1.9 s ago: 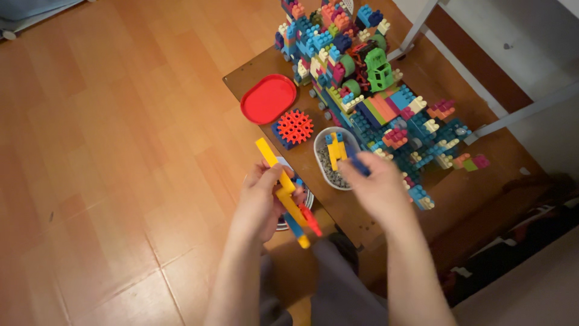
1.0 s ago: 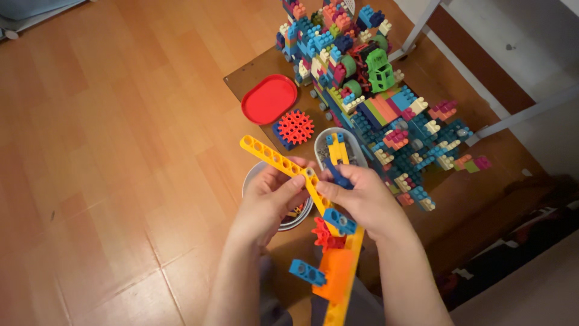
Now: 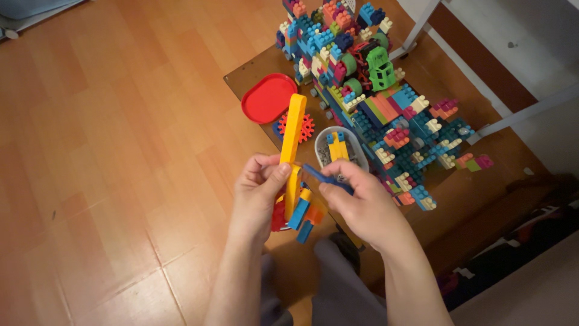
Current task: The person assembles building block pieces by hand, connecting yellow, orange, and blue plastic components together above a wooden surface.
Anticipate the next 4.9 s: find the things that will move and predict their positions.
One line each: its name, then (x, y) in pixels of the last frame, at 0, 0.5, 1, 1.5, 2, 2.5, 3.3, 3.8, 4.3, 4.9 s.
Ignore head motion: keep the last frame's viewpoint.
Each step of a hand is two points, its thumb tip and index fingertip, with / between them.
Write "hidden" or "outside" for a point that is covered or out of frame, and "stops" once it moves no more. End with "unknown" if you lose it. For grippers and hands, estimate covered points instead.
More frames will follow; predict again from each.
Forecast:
blue toy screwdriver: (329, 180) (331, 181) (325, 181) (314, 176) (320, 189) (330, 194) (327, 188) (338, 182) (364, 176) (365, 168)
long yellow perforated beam: (293, 129) (302, 132) (303, 127) (306, 130) (298, 139) (304, 135) (314, 140) (320, 138) (341, 134) (339, 134)
yellow beam assembly with red gear: (298, 206) (295, 203) (298, 204) (293, 202) (282, 203) (287, 203) (291, 206) (300, 205) (331, 202) (328, 202)
left hand: (284, 165)/(282, 162) (289, 170)/(288, 160) (296, 174)/(292, 153) (295, 177)/(291, 156) (280, 169)/(282, 165) (285, 165)/(288, 161) (295, 168)/(295, 165) (308, 177)/(304, 163) (335, 168)/(332, 158) (332, 167)/(329, 157)
right hand: (323, 189)/(320, 178) (330, 188)/(323, 182) (329, 181)/(324, 180) (323, 179)/(313, 189) (307, 191)/(304, 187) (318, 177)/(313, 181) (316, 195)/(317, 189) (336, 183)/(338, 177) (356, 177)/(371, 172) (342, 168)/(341, 166)

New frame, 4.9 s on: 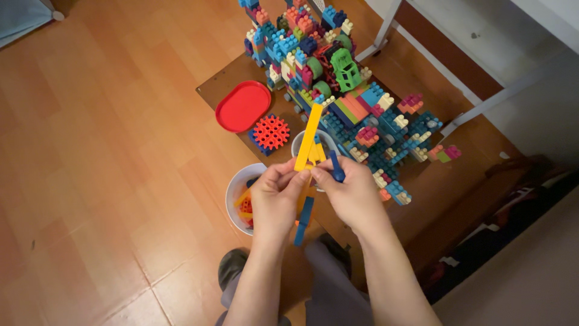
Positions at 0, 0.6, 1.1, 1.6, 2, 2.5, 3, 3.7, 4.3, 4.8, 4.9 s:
blue toy screwdriver: (337, 168) (354, 159) (328, 171) (333, 172) (334, 174) (330, 170) (364, 160) (360, 165) (360, 166) (375, 160) (376, 158)
long yellow perforated beam: (308, 138) (292, 135) (315, 136) (323, 139) (310, 135) (283, 136) hidden hidden hidden hidden hidden
yellow beam assembly with red gear: (304, 206) (298, 204) (293, 185) (295, 185) (311, 208) (312, 204) (338, 214) (337, 212) (339, 215) stops
left hand: (304, 171)/(301, 161) (290, 167)/(287, 159) (302, 174)/(294, 164) (309, 177)/(300, 167) (303, 171)/(298, 163) (272, 166)/(272, 163) (317, 182)/(322, 178) (319, 194)/(326, 180) (322, 195)/(327, 182) (319, 186)/(330, 180) (321, 189)/(332, 181)
right hand: (314, 171)/(314, 169) (342, 159)/(350, 157) (309, 176)/(305, 174) (320, 169)/(313, 169) (319, 173)/(312, 169) (311, 179)/(312, 176) (344, 164)/(342, 169) (334, 173)/(337, 172) (335, 176)/(337, 175) (348, 163)/(351, 174) (352, 164)/(352, 170)

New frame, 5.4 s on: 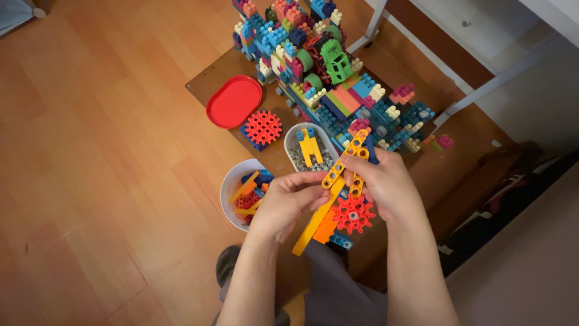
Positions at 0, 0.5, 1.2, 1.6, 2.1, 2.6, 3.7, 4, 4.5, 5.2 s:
blue toy screwdriver: (371, 151) (372, 150) (392, 149) (389, 147) (362, 154) (353, 155) (292, 168) (308, 160) (302, 164) (285, 170)
yellow beam assembly with red gear: (339, 211) (341, 211) (354, 205) (351, 203) (337, 214) (327, 212) (282, 222) (294, 208) (293, 212) (266, 197)
short yellow perforated beam: (346, 158) (347, 157) (366, 153) (363, 152) (341, 154) (289, 154) hidden hidden hidden hidden
yellow beam with orange and blue blocks: (244, 188) (244, 188) (244, 188) (244, 188) (244, 188) (244, 188) (244, 188) (244, 188) (245, 186) (187, 210)
left hand: (321, 188)/(328, 176) (324, 189)/(329, 180) (309, 171)/(307, 166) (300, 163)/(301, 153) (331, 177)/(335, 161) (282, 175)/(285, 171) (254, 203)/(253, 203) (264, 206)/(264, 204) (267, 201)/(268, 195) (206, 191)/(206, 188)
right hand: (347, 157)/(347, 163) (350, 156)/(349, 159) (367, 151)/(366, 158) (363, 151)/(363, 160) (338, 160)/(336, 164) (330, 159)/(328, 161) (275, 176)/(275, 179) (290, 164)/(291, 166) (285, 168)/(285, 169) (269, 173)/(272, 176)

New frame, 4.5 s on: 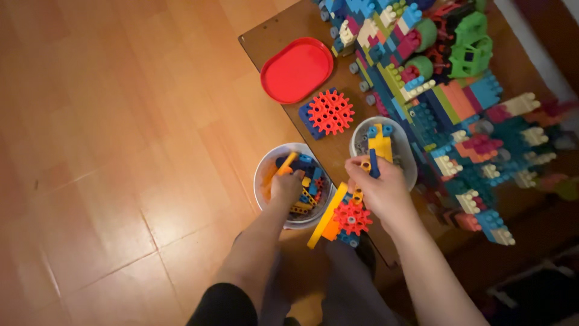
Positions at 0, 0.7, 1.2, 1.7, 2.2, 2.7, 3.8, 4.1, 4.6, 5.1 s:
blue toy screwdriver: (374, 164) (343, 163) (370, 154) (419, 193) (432, 190) (433, 189) (405, 157) (395, 157) (418, 185) (404, 183)
yellow beam assembly with red gear: (343, 216) (308, 188) (309, 201) stops
yellow beam with orange and blue blocks: (284, 168) (246, 214) (313, 231) (436, 245) (506, 267) (502, 259) (421, 100) (455, 108) (483, 134) (501, 142)
left hand: (296, 183)/(298, 176) (246, 172)/(248, 170) (311, 161)/(308, 137) (394, 167)/(400, 141) (426, 172)/(421, 145) (420, 168)/(409, 153) (346, 120)/(362, 117) (353, 123)/(366, 126) (358, 127)/(368, 129) (360, 123)/(372, 131)
right hand: (350, 165)/(348, 165) (323, 163)/(324, 166) (352, 149)/(348, 152) (418, 149)/(407, 171) (437, 146)/(422, 157) (438, 143)/(425, 161) (405, 169)/(387, 158) (400, 168)/(391, 174) (420, 169)/(399, 179) (407, 169)/(388, 175)

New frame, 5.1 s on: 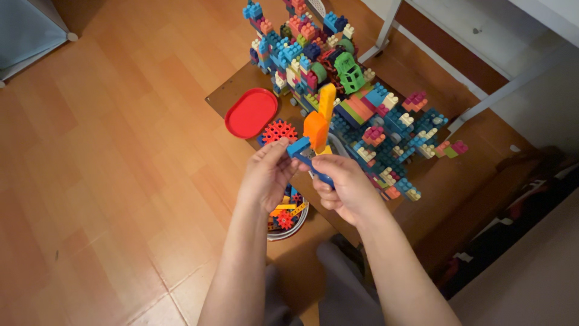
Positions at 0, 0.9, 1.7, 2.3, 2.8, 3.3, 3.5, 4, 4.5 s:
blue toy screwdriver: (318, 172) (311, 170) (319, 170) (316, 178) (312, 168) (302, 165) (302, 166) (310, 158) (316, 163)
yellow beam with orange and blue blocks: (317, 125) (312, 127) (316, 145) (318, 148) (314, 147) (314, 152) (314, 153) (319, 146) (320, 148)
left hand: (282, 140)/(293, 143) (285, 146)/(289, 146) (285, 143)/(293, 144) (282, 147)/(293, 146) (285, 148)/(294, 148) (287, 148)/(295, 151) stops
right hand: (317, 162)/(306, 169) (307, 172)/(306, 160) (305, 167)/(313, 167) (314, 166)/(307, 174) (307, 171)/(307, 166) (309, 174)/(312, 171) (313, 174)/(313, 171) (314, 165)/(318, 159) (317, 166)/(321, 162)

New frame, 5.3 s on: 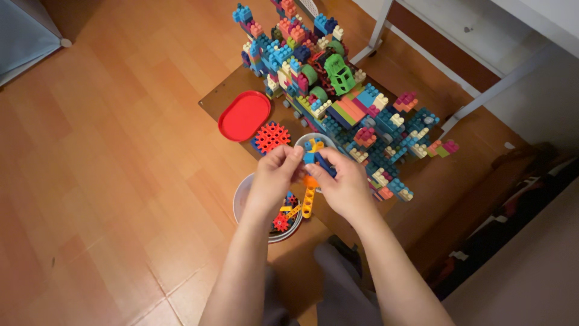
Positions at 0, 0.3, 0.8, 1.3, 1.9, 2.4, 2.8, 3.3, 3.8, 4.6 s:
blue toy screwdriver: (326, 166) (324, 165) (334, 157) (342, 154) (340, 157) (364, 149) (351, 154) (346, 184) (350, 182) (352, 155)
yellow beam with orange and blue blocks: (310, 184) (311, 183) (318, 180) (321, 182) (322, 186) (346, 175) (335, 177) (330, 181) (337, 172) (302, 163)
left hand: (297, 149)/(301, 160) (294, 144)/(298, 168) (306, 155)/(305, 150) (309, 157)/(302, 152) (306, 156)/(298, 168) (298, 154)/(302, 156) (328, 158)/(332, 150) (321, 155)/(325, 157) (321, 156)/(323, 159) (297, 160)/(313, 164)
right hand: (309, 167)/(317, 158) (309, 168)/(312, 158) (317, 157)/(323, 153) (324, 157)/(325, 156) (319, 159)/(323, 157) (346, 151)/(348, 150) (336, 155)/(337, 155) (334, 157)/(334, 156) (341, 150)/(343, 155) (335, 158)/(339, 156)

